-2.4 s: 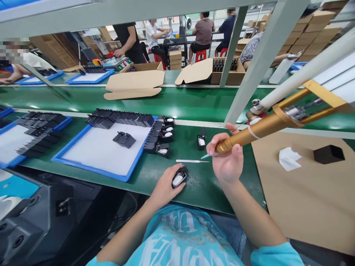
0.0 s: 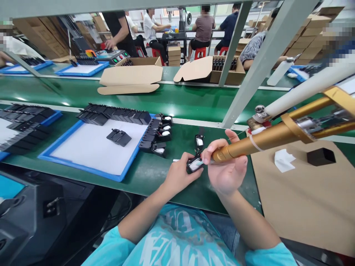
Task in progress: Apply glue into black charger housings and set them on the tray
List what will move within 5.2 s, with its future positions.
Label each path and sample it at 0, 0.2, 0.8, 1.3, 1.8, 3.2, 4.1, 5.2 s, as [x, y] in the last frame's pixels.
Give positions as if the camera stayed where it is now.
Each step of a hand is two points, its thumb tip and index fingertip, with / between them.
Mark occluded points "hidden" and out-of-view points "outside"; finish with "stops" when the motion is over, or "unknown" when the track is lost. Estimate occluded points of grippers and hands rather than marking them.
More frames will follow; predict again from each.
gold glue dispenser: [264, 139] [265, 138] [263, 138] [264, 137] [264, 137] [244, 140] [267, 127] [263, 132]
black charger housing: [195, 165] [190, 168] [186, 176] [187, 176] [188, 177] [110, 125] hidden hidden
black charger housing: [199, 141] [199, 141] [199, 141] [199, 141] [199, 141] [199, 141] [199, 141] [179, 177]
left hand: [201, 169]/[195, 160] [195, 173]/[189, 164] [191, 175]/[197, 169] [190, 179]/[194, 167] [190, 180]/[192, 169] [118, 124]/[101, 112] [184, 139]/[182, 114] [182, 181]/[184, 164]
right hand: [247, 155]/[228, 133] [247, 155]/[231, 132] [243, 151]/[230, 128] [243, 150]/[231, 129] [243, 149]/[228, 130] [243, 146]/[232, 125] [245, 138]/[238, 121] [238, 146]/[231, 129]

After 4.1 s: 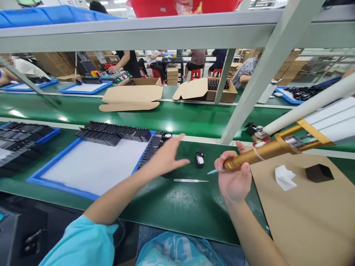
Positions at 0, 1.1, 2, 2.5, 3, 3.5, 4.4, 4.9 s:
gold glue dispenser: [265, 151] [263, 158] [265, 165] [265, 165] [265, 166] [265, 162] stops
black charger housing: [200, 159] [181, 199] [189, 189] [193, 186] [202, 189] [195, 186] [190, 192] [190, 194]
left hand: [185, 159]/[183, 134] [184, 204]/[186, 185] [196, 194]/[191, 180] [197, 192]/[196, 178] [208, 194]/[207, 180] [198, 193]/[197, 181] [192, 196]/[196, 180] [194, 195]/[193, 184]
right hand: [246, 161]/[238, 144] [241, 171]/[233, 153] [243, 179]/[231, 166] [249, 180]/[229, 155] [249, 182]/[232, 167] [248, 178]/[230, 157] [246, 175]/[232, 156] [245, 173]/[233, 154]

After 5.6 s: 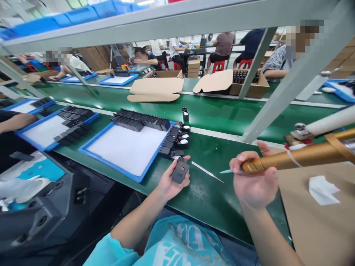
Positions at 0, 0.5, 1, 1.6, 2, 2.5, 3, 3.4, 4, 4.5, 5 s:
gold glue dispenser: [302, 157] [285, 156] [288, 155] [301, 152] [301, 153] [302, 154] [300, 163] [303, 161] [303, 163] [302, 163] [303, 160]
black charger housing: [180, 171] [144, 127] hidden hidden hidden hidden hidden hidden hidden hidden hidden
black charger housing: [186, 116] [186, 116] [186, 116] [179, 130] [194, 183] [193, 185] [201, 180] [203, 177] [208, 177] [216, 181] [210, 174]
left hand: [177, 159]/[190, 158] [148, 129]/[145, 125] [170, 110]/[162, 101] [180, 132]/[182, 117] [194, 190]/[204, 170] [197, 193]/[198, 178] [206, 186]/[204, 174] [208, 183]/[207, 172] [213, 183]/[211, 172] [223, 187]/[222, 173] [217, 182]/[212, 171]
right hand: [275, 166]/[259, 144] [273, 164]/[257, 142] [275, 159]/[261, 142] [273, 159]/[263, 140] [271, 161]/[259, 148] [270, 165]/[258, 149] [279, 176]/[255, 153] [279, 174]/[259, 159] [283, 175]/[257, 148] [280, 176]/[256, 161] [281, 173]/[257, 150]

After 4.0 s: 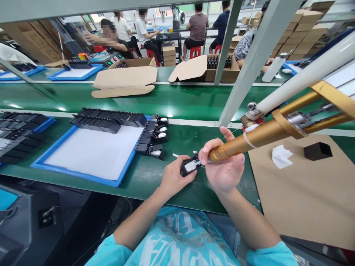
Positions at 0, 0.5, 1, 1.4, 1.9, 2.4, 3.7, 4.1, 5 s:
gold glue dispenser: [258, 137] [257, 138] [258, 135] [259, 136] [258, 134] [257, 135] [253, 136] [251, 136] [257, 131]
black charger housing: [190, 166] [197, 168] [191, 163] [179, 174] [182, 172] [181, 175] [145, 167] [116, 129] hidden
left hand: [193, 171]/[190, 161] [202, 173]/[200, 160] [196, 169]/[191, 159] [184, 181]/[183, 168] [183, 173]/[190, 167] [185, 176]/[189, 164] [142, 158]/[156, 151] [122, 132]/[117, 125] [156, 158]/[160, 144]
right hand: [244, 152]/[222, 131] [241, 153]/[222, 144] [242, 150]/[222, 133] [242, 150]/[223, 132] [240, 148]/[224, 131] [240, 149]/[223, 132] [241, 147]/[222, 129] [241, 147]/[223, 129] [240, 144]/[223, 129]

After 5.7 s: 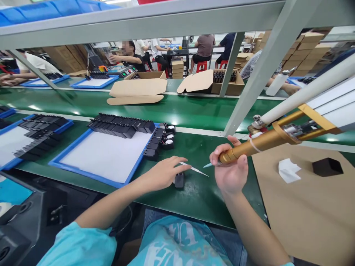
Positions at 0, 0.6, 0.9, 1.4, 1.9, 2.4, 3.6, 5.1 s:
black charger housing: [179, 180] [181, 179] [185, 181] [189, 175] [190, 175] [198, 175] [189, 180] [193, 183]
left hand: [175, 172]/[192, 169] [183, 181]/[180, 164] [182, 179]/[183, 174] [193, 180]/[191, 170] [193, 180]/[192, 170] [203, 180]/[201, 170] [191, 185]/[193, 173] [196, 187]/[196, 174]
right hand: [244, 154]/[229, 140] [243, 154]/[229, 140] [242, 156]/[228, 141] [241, 162]/[226, 145] [242, 161]/[226, 147] [244, 161]/[228, 141] [244, 160]/[229, 139] [241, 156]/[231, 140]

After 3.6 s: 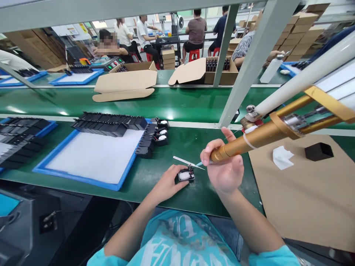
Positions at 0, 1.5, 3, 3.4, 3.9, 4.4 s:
black charger housing: [185, 176] [189, 178] [138, 161] [123, 130] hidden hidden
black charger housing: hidden [153, 107] [153, 107] [153, 107] [153, 107] [163, 94]
left hand: [187, 181]/[189, 168] [192, 181]/[191, 169] [127, 153]/[143, 143] [129, 132]/[120, 120] [143, 115]/[134, 103] [169, 107]/[164, 98]
right hand: [238, 154]/[222, 132] [235, 149]/[224, 132] [238, 147]/[226, 128] [236, 145]/[225, 127] [237, 143]/[226, 127] [236, 142]/[228, 126]

